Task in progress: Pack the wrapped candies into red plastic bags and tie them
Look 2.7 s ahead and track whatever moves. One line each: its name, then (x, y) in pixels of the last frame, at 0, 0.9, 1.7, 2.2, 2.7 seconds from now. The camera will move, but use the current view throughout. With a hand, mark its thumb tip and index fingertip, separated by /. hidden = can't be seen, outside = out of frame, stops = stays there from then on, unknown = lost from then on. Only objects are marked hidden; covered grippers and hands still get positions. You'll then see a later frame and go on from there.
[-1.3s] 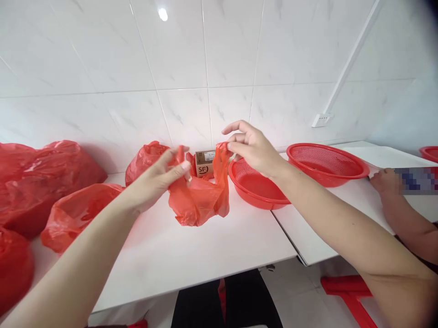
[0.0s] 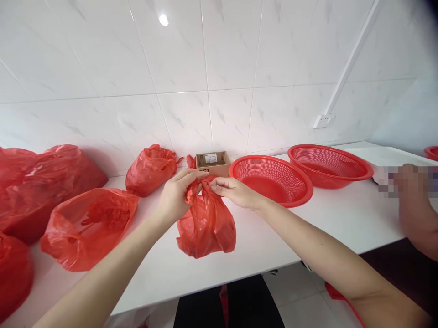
red plastic bag of wrapped candies: (206, 224) (208, 210) (222, 224) (203, 225) (215, 232)
left hand: (198, 188)/(209, 177) (193, 215)/(202, 212) (213, 208)/(213, 220) (207, 208)/(206, 207) (209, 212)/(210, 210)
right hand: (209, 186)/(209, 194) (235, 170)/(233, 171) (197, 188)/(196, 190) (213, 210)/(212, 207) (217, 213)/(214, 206)

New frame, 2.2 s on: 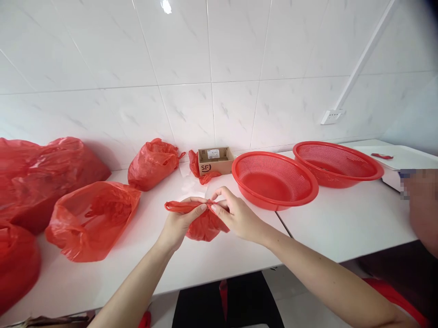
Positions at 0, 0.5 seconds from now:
red plastic bag of wrapped candies: (203, 222) (215, 229)

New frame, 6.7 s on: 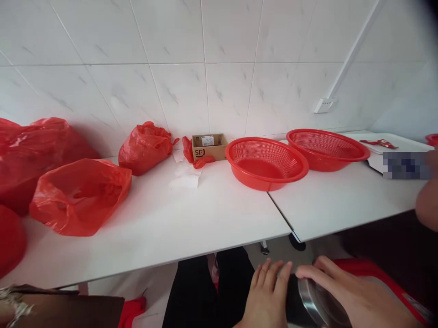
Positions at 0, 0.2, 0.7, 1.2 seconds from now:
dark thermos with steel lid: (311, 302) (261, 310) (190, 308) (202, 289)
left hand: outside/(288, 264) outside/(255, 266) outside/(201, 280) (220, 323)/(206, 257)

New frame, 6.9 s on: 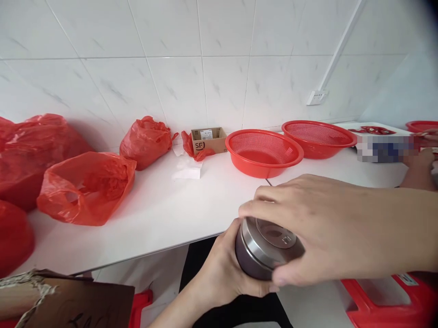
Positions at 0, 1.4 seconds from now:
dark thermos with steel lid: (266, 246) (304, 250)
left hand: (282, 296)/(259, 218) (317, 296)/(299, 226)
right hand: (272, 261)/(272, 227) (324, 265)/(302, 237)

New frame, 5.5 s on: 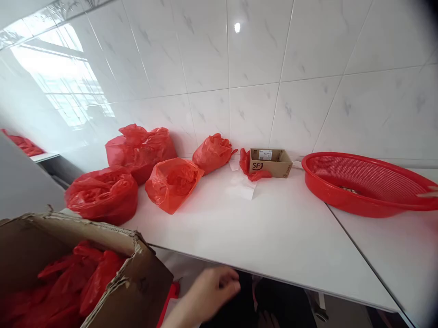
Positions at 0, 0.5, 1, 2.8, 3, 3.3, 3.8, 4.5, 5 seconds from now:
small empty red plastic bag: hidden hidden hidden hidden (188, 175) (188, 178) (252, 169) (285, 229) (320, 243)
large open red plastic bag holding spare bags: (173, 183) (173, 183) (175, 181) hidden (168, 191) (176, 198) (185, 191) stops
left hand: (237, 274)/(235, 270) (190, 181)/(184, 174) (193, 181)/(189, 178) unknown

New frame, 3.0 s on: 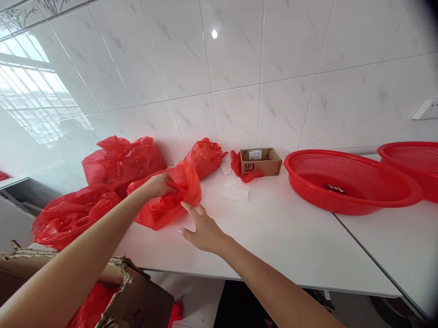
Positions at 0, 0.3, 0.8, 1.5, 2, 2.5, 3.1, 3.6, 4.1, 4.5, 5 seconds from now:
small empty red plastic bag: (179, 185) (179, 188) (245, 171) (286, 230) (323, 240) (333, 252) (312, 245) (283, 242) (289, 231) (294, 249) (284, 216)
large open red plastic bag holding spare bags: (157, 205) (167, 213) (176, 203) stops
white paper slip: (236, 192) (236, 192) (236, 192) (236, 192) (236, 192) (229, 187) (225, 185) stops
left hand: (174, 180)/(171, 181) (154, 168)/(160, 170) (253, 177)/(250, 184) (257, 215)/(248, 232) (244, 214)/(242, 211) (242, 201)/(238, 194) (274, 236)/(274, 236) (256, 217)/(252, 223) (249, 232)/(248, 233) (270, 231)/(255, 200) (241, 222)/(247, 208)
right hand: (182, 232)/(187, 205) (189, 219)/(192, 203) (254, 188)/(256, 173) (303, 229)/(304, 231) (367, 228)/(347, 230) (370, 240)/(354, 239) (340, 233)/(329, 233) (295, 246)/(290, 237) (325, 219)/(321, 219) (300, 226)/(297, 227) (318, 212)/(310, 210)

